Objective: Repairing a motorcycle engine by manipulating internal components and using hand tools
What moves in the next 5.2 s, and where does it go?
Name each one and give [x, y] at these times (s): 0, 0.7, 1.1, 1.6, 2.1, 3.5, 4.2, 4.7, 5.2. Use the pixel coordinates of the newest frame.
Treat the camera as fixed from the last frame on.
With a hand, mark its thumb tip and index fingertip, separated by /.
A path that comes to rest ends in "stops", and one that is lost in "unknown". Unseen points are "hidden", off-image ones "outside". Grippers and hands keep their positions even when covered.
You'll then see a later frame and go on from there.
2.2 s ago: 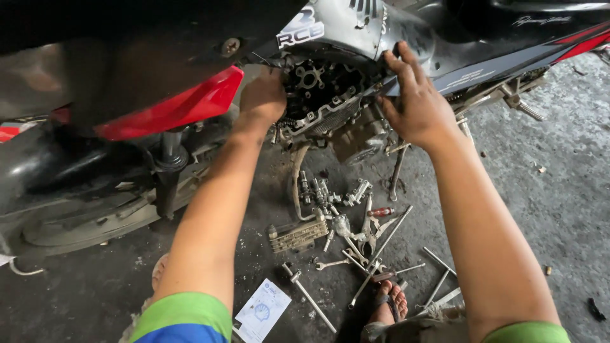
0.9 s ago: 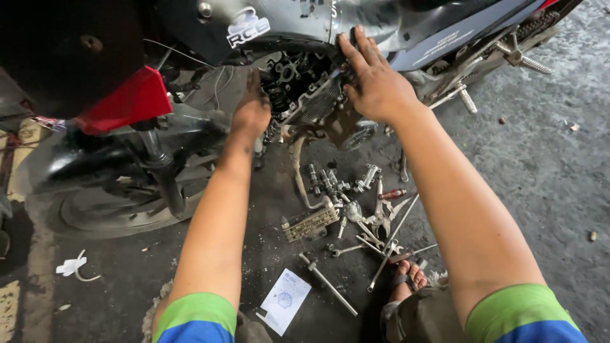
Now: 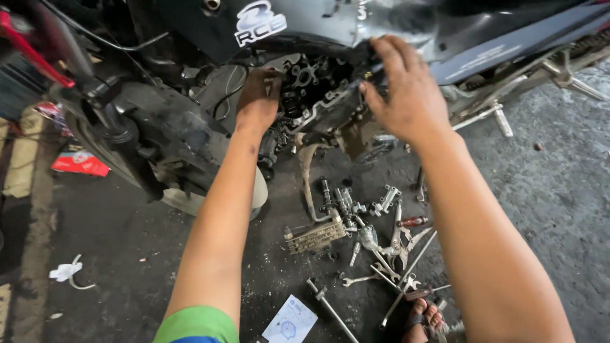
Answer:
left hand: [277, 78]/[276, 73] [282, 68]/[275, 88] [281, 69]/[282, 75] [279, 66]/[278, 72] [275, 66]/[276, 60] [275, 69]/[279, 62] [282, 73]/[286, 69] [281, 66]/[277, 68] [278, 69]/[285, 78]
right hand: [362, 86]/[376, 37] [354, 64]/[376, 23] [352, 65]/[374, 28] stops

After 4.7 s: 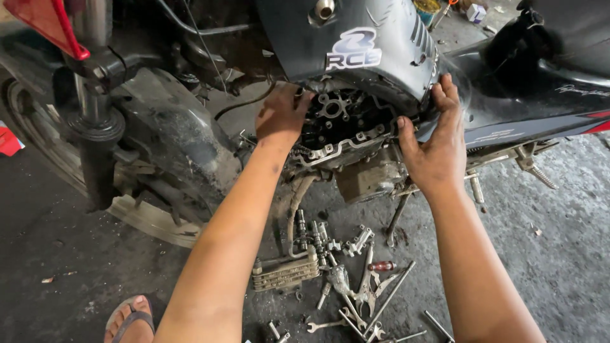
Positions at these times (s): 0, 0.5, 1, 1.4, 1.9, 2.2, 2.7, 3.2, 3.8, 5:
left hand: [307, 94]/[299, 94] [307, 97]/[307, 107] [307, 96]/[299, 106] [312, 97]/[303, 107] [306, 101]/[306, 109] [307, 101]/[306, 107] [314, 96]/[300, 101] [313, 96]/[308, 102] [311, 94]/[297, 103] [310, 96]/[300, 101]

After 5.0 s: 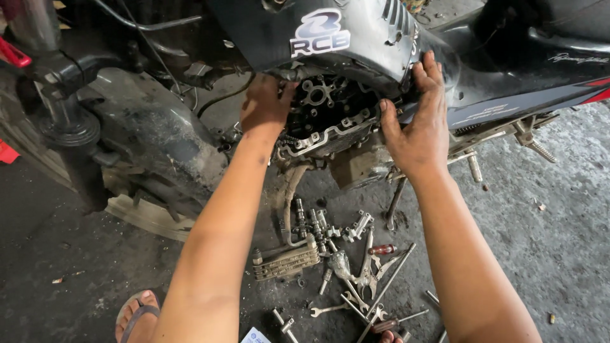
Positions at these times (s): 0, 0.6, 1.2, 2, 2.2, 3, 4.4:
left hand: [292, 83]/[283, 90] [294, 83]/[269, 76] [321, 76]/[315, 85] [325, 78]/[326, 79] [332, 72]/[331, 72] [322, 69]/[324, 62] [328, 68]/[326, 55]
right hand: [387, 102]/[417, 68] [386, 103]/[416, 70] [388, 102]/[418, 69] [390, 102]/[416, 72] [372, 108]/[407, 55] [375, 108]/[411, 59] [372, 102]/[410, 59]

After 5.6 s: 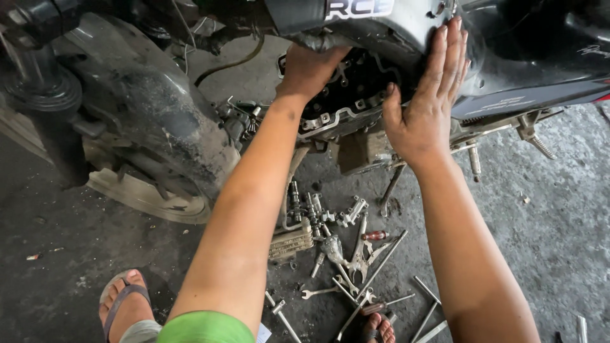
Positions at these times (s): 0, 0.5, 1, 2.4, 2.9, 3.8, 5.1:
left hand: [345, 39]/[338, 31] [346, 45]/[333, 35] [331, 52]/[335, 31] [343, 49]/[347, 41] [342, 51]/[346, 45] [338, 54]/[340, 50] [344, 50]/[346, 50]

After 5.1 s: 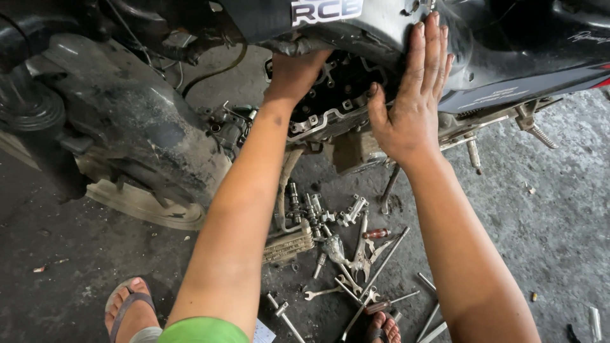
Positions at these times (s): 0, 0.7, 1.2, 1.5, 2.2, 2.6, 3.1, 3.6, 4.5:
left hand: [329, 50]/[332, 49] [330, 49]/[332, 51] [319, 54]/[320, 56] [320, 55]/[321, 58] [320, 54]/[320, 60] stops

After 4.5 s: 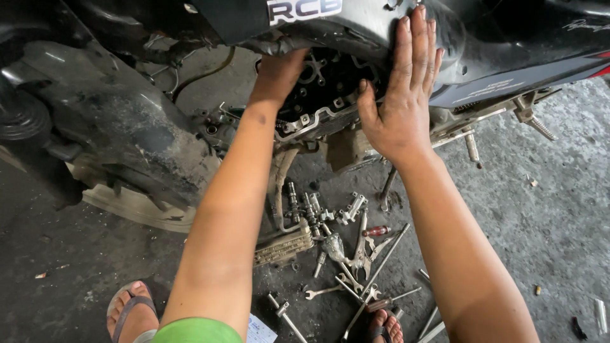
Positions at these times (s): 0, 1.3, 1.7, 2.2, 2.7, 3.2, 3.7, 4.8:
left hand: [318, 48]/[314, 59] [314, 52]/[313, 74] [325, 51]/[317, 82] [315, 39]/[317, 60] [268, 48]/[279, 67] [296, 247]/[292, 252] [306, 318]/[302, 308] [330, 277]/[333, 273]
right hand: [365, 80]/[407, 26] [353, 92]/[401, 27] [357, 96]/[401, 26] [358, 96]/[403, 25] [367, 98]/[402, 22] [377, 214]/[381, 209] [399, 259]/[398, 247] [355, 271]/[361, 271]

